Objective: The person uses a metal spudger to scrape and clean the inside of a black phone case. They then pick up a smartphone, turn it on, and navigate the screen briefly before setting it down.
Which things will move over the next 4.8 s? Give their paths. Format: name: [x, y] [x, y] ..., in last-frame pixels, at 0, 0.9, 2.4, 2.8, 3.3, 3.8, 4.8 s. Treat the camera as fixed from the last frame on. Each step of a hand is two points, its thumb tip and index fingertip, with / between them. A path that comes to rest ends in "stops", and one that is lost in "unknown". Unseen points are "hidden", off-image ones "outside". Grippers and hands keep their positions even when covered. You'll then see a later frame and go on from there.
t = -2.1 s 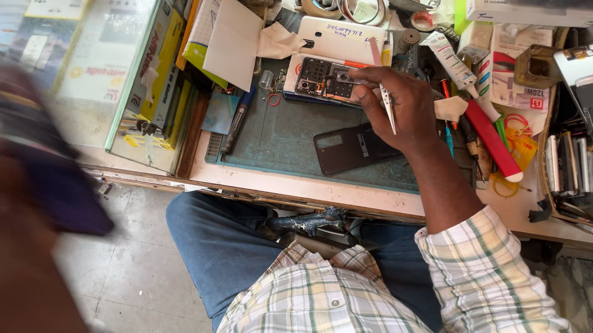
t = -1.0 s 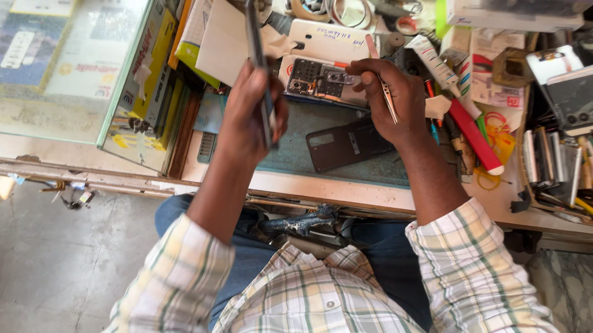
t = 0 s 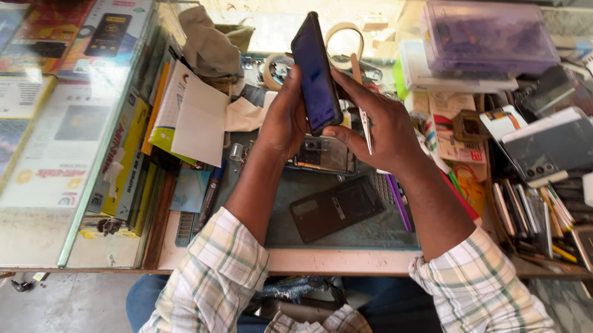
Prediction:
dark smartphone with purple screen: [317, 74] [325, 75] [317, 87] stops
left hand: [292, 66]/[323, 64] [319, 82]/[324, 72] [323, 90]/[316, 71] [322, 92]/[317, 72] [324, 93]/[318, 74] [324, 94]/[316, 73] [317, 92]/[311, 72]
right hand: [323, 137]/[336, 71] [332, 132]/[345, 78] [323, 151]/[336, 92] [330, 147]/[336, 94] [329, 145]/[335, 93] [329, 145]/[336, 94] [341, 133]/[343, 90]

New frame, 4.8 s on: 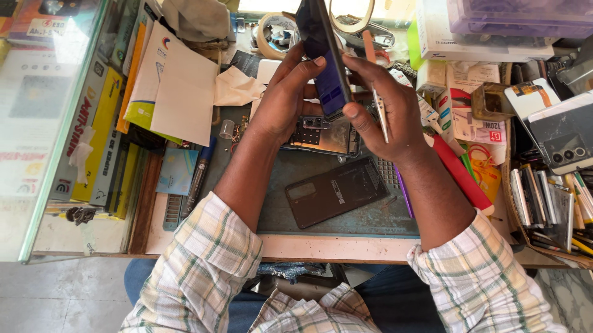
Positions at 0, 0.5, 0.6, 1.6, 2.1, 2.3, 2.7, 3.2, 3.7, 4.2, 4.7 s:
dark smartphone with purple screen: [324, 54] [322, 56] [320, 56] [316, 62] [313, 63] [313, 62] [319, 58] [319, 59] [317, 60] stops
left hand: [319, 61]/[314, 39] [307, 53]/[320, 48] [303, 44]/[319, 52] [300, 56]/[316, 57] [290, 44]/[321, 55] [314, 58]/[305, 46] [305, 79]/[309, 39] [304, 77]/[312, 41] [292, 48]/[314, 50] [298, 46]/[315, 53] [296, 47]/[315, 56]

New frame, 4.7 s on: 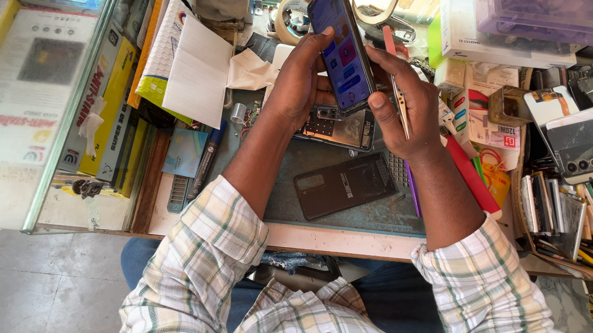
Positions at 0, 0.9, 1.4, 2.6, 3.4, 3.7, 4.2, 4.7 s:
dark smartphone with purple screen: [342, 49] [343, 51] [342, 53] [340, 55] [340, 57] [341, 57] [242, 180] [19, 287]
metal tweezers: [398, 93] [399, 93] [397, 93] [398, 95] [395, 98] [398, 98] [429, 108] [421, 109]
left hand: [324, 32]/[341, 45] [327, 33]/[341, 42] [322, 32]/[340, 40] [305, 31]/[336, 43] [316, 18]/[346, 45] [342, 39]/[336, 39] [292, 257]/[242, 130] [18, 270]/[30, 274]
right hand: [373, 98]/[371, 50] [373, 99]/[370, 52] [370, 101]/[369, 54] [373, 103]/[370, 57] [366, 112]/[365, 59] [367, 110]/[366, 57] [405, 110]/[400, 50] [392, 99]/[393, 60]

